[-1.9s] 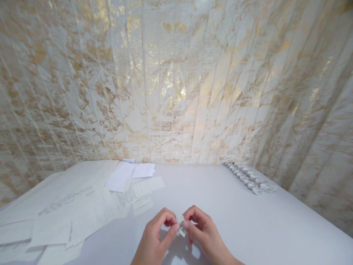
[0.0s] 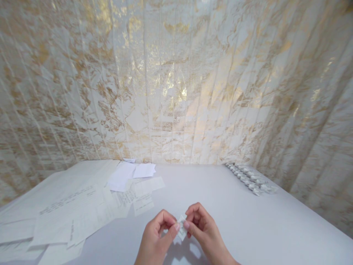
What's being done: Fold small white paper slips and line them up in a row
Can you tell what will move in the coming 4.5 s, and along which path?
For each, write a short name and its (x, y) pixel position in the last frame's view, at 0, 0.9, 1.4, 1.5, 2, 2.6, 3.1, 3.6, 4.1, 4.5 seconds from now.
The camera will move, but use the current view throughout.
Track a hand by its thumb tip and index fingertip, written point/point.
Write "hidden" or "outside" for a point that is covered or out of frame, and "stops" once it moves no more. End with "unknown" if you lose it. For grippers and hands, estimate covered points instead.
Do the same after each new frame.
small folded white paper slip: (181, 227) (181, 223) (179, 223) (181, 222) (178, 219) (179, 229) (180, 227) (181, 223) stops
left hand: (180, 222)/(173, 231) (176, 224)/(172, 223) (175, 217)/(174, 224) (175, 218)/(177, 223) (178, 213)/(172, 231) (183, 218)/(180, 235) (185, 219)/(184, 230) (187, 224)/(185, 231) (187, 223)/(183, 233) (184, 222)/(181, 230)
right hand: (185, 221)/(187, 217) (179, 226)/(184, 231) (183, 221)/(185, 229) (185, 217)/(189, 227) (189, 225)/(178, 226) (182, 225)/(184, 233) (184, 232)/(184, 234) (184, 222)/(188, 227) (185, 222)/(183, 216) (185, 222)/(184, 215)

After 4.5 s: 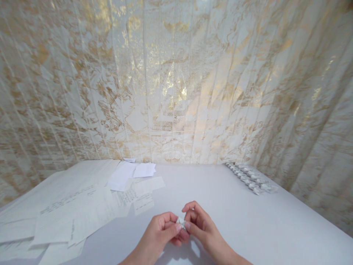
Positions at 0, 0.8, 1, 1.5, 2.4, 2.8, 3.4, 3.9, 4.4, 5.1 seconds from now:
small folded white paper slip: (181, 222) (181, 225) (181, 225) (181, 220) (182, 223) (181, 225) (180, 223) (182, 235) (186, 231) (180, 225)
left hand: (184, 222)/(182, 229) (185, 222)/(179, 235) (184, 221)/(179, 233) (184, 224)/(179, 234) (183, 220)/(185, 227) (182, 221)/(180, 226) (187, 225)/(178, 236) (184, 240)/(176, 249) (178, 242)/(181, 233) (179, 227)/(179, 226)
right hand: (185, 222)/(184, 215) (185, 224)/(183, 225) (185, 222)/(183, 224) (182, 228)/(180, 219) (186, 222)/(179, 219) (185, 224)/(177, 229) (184, 222)/(186, 228) (182, 228)/(189, 238) (184, 219)/(188, 215) (182, 223)/(183, 227)

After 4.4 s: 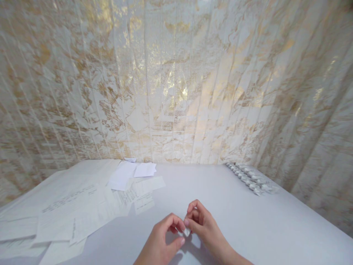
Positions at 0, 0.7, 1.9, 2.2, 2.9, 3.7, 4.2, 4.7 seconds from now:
small folded white paper slip: (186, 230) (180, 224) (181, 223) (185, 222) (179, 226) (182, 229) (182, 224) (179, 223)
left hand: (179, 242)/(182, 233) (179, 226)/(179, 226) (178, 220)/(173, 226) (184, 221)/(184, 236) (181, 220)/(180, 228) (188, 229)/(187, 237) (186, 227)/(185, 230) (180, 227)/(179, 222)
right hand: (184, 219)/(188, 215) (182, 223)/(184, 227) (180, 227)/(185, 229) (189, 226)/(187, 228) (181, 231)/(181, 237) (181, 224)/(185, 219) (183, 221)/(185, 219) (182, 222)/(185, 226)

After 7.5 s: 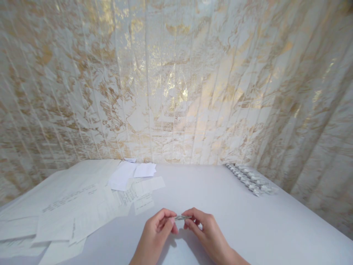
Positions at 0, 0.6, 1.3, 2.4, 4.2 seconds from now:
small folded white paper slip: (181, 218) (179, 226) (178, 229) (178, 228) (267, 196)
left hand: (174, 215)/(177, 219) (178, 228)/(174, 225) (171, 227)/(172, 224) (166, 229)/(172, 223) (151, 237)/(161, 228)
right hand: (185, 219)/(181, 223) (184, 221)/(177, 218) (188, 229)/(179, 221) (189, 231)/(181, 229) (237, 192)/(230, 193)

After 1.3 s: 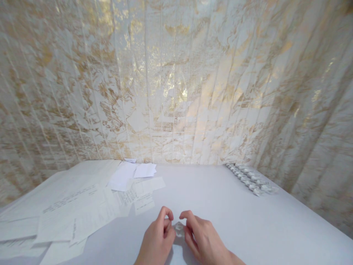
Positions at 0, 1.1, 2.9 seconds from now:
small folded white paper slip: (179, 229) (178, 228) (267, 196)
left hand: (171, 227)/(172, 224) (166, 230)/(173, 224) (152, 238)/(161, 229)
right hand: (188, 229)/(179, 222) (189, 231)/(181, 230) (237, 192)/(230, 193)

